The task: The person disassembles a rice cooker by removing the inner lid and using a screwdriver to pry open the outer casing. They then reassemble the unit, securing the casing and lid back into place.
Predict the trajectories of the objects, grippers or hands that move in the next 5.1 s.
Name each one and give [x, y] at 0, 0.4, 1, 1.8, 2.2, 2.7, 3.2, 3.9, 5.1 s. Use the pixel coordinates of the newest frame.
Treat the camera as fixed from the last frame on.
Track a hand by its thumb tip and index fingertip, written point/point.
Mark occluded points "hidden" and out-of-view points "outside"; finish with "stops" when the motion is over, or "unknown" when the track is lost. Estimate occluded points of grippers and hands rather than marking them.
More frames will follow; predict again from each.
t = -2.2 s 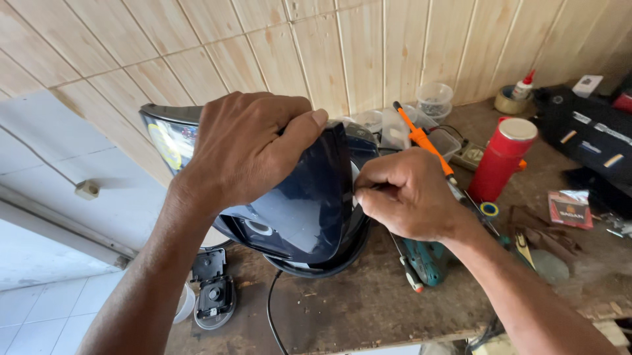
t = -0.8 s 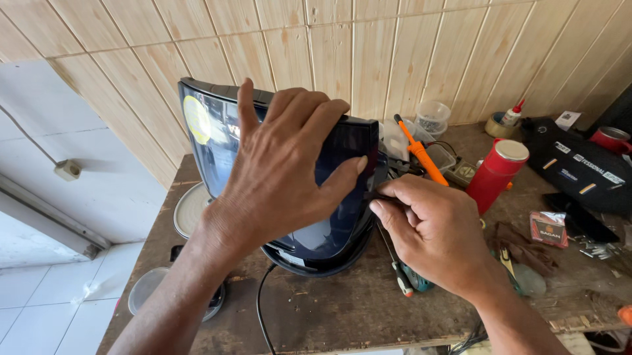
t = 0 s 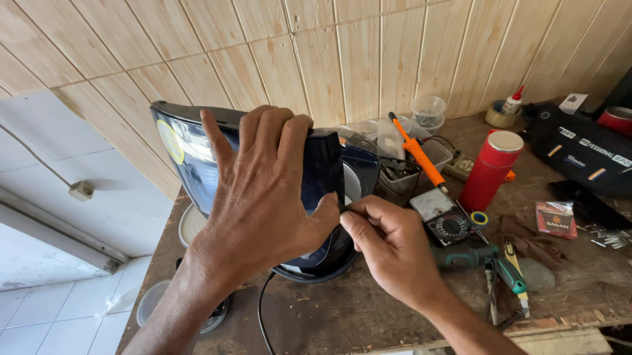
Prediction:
dark blue rice cooker: [301, 197] [305, 197] [271, 204] [259, 221] [254, 218] [248, 220] [260, 209] [254, 201] [257, 208]
thin metal pry tool: [351, 209] [352, 213] [335, 131] [507, 60] [392, 71] [328, 130] [319, 132] hidden [353, 85]
left hand: [333, 197]/[308, 136] [333, 191]/[307, 138] [279, 113]/[277, 143] [306, 115]/[287, 154] [296, 125]/[283, 160] [280, 123]/[283, 147] [288, 132]/[292, 148] [237, 103]/[245, 136] [246, 121]/[258, 138]
right hand: [344, 219]/[347, 236] [355, 218]/[345, 232] [359, 139]/[342, 132] [361, 132]/[397, 163] [345, 133]/[349, 149] [337, 133]/[357, 139] [330, 139]/[349, 146] [312, 128]/[317, 135] [299, 139]/[319, 154]

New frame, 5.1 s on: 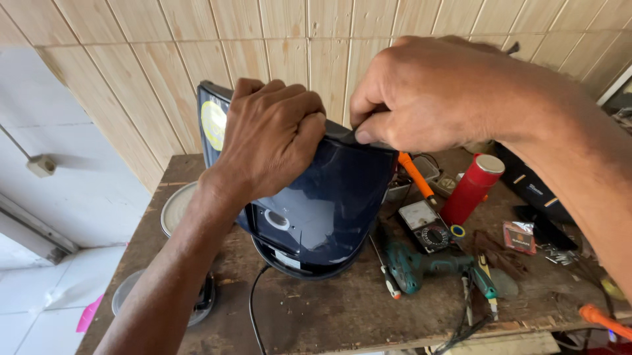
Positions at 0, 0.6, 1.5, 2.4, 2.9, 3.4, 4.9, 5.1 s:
dark blue rice cooker: [306, 195] [312, 188] [336, 194] [325, 204] [342, 204] [339, 208] [310, 204] [315, 198]
thin metal pry tool: [430, 94] [357, 125] [435, 90] [545, 109] [459, 78] [390, 144] [520, 34] [352, 116]
left hand: [314, 111]/[312, 130] [324, 104]/[315, 123] [321, 106]/[281, 123] [354, 98]/[318, 134] [359, 112]/[322, 143] [358, 120]/[323, 145] [323, 102]/[307, 130] [319, 105]/[304, 131]
right hand: [367, 134]/[381, 150] [364, 130]/[376, 136] [439, 88]/[438, 96] [417, 123]/[447, 157] [407, 136]/[421, 146] [397, 147]/[413, 154] [386, 101]/[414, 134] [369, 110]/[380, 120]

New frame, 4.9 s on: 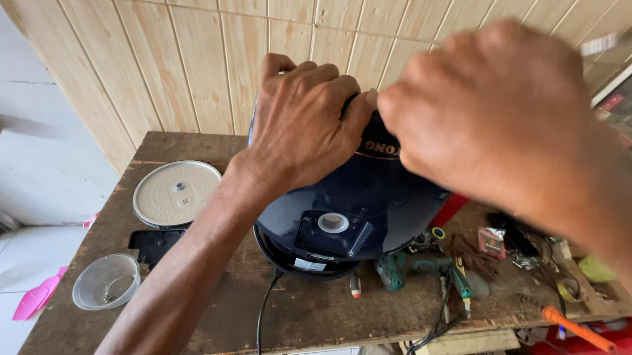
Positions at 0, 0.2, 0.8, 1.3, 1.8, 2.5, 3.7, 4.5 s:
dark blue rice cooker: [336, 197] [343, 192] [355, 195] [340, 187] [326, 191] [325, 190] [339, 187] [330, 188]
thin metal pry tool: [592, 46] [391, 109] [385, 118] [408, 108] [357, 108] [357, 105] [444, 42] [368, 72]
left hand: [368, 91]/[338, 119] [364, 92]/[335, 120] [358, 96]/[338, 116] [288, 75]/[293, 83] [292, 107]/[282, 65] [267, 107]/[272, 61] [303, 75]/[286, 95] [274, 77]/[283, 94]
right hand: [431, 98]/[456, 135] [414, 105]/[418, 117] [395, 121]/[395, 135] [403, 117]/[402, 120] [386, 101]/[387, 132] [377, 100]/[383, 120] [373, 99]/[372, 110] [378, 78]/[371, 88]

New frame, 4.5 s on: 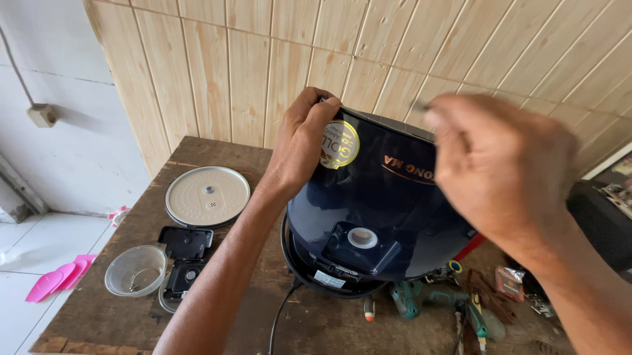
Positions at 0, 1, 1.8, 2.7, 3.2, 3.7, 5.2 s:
dark blue rice cooker: [370, 205] [372, 216] [376, 209] [362, 219] [376, 215] [369, 208] [392, 211]
thin metal pry tool: [423, 106] [441, 86] [436, 88] [501, 151] [407, 81] [340, 119] [496, 238]
left hand: [334, 101]/[337, 117] [324, 114]/[321, 133] [322, 109]/[341, 124] [322, 104]/[311, 129] [320, 118]/[337, 131] [319, 114]/[341, 113] [303, 184]/[311, 190]
right hand: [431, 112]/[424, 120] [379, 126]/[370, 127] [376, 124]/[378, 127] [394, 128]/[388, 143] [356, 121]/[353, 127] [344, 123]/[387, 115] [493, 246]/[490, 245]

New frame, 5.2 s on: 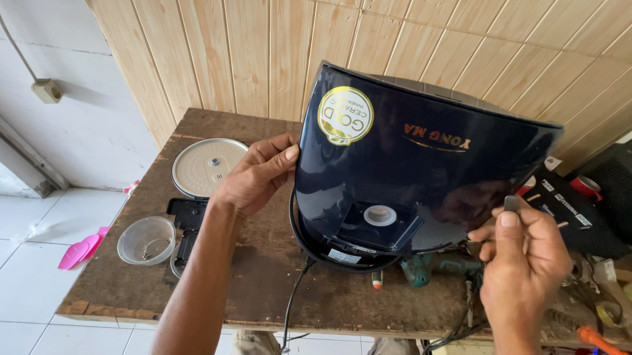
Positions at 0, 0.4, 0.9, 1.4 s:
dark blue rice cooker: [395, 177] [393, 168] [335, 163] [332, 168]
thin metal pry tool: [511, 205] [519, 144] [451, 120] [398, 179]
left hand: [297, 150]/[308, 157] [309, 166]/[317, 158] [372, 172]/[375, 164] [366, 163]/[377, 160]
right hand: [507, 213]/[503, 213] [512, 151]/[510, 156] [452, 125]/[440, 132] [405, 178]/[399, 189]

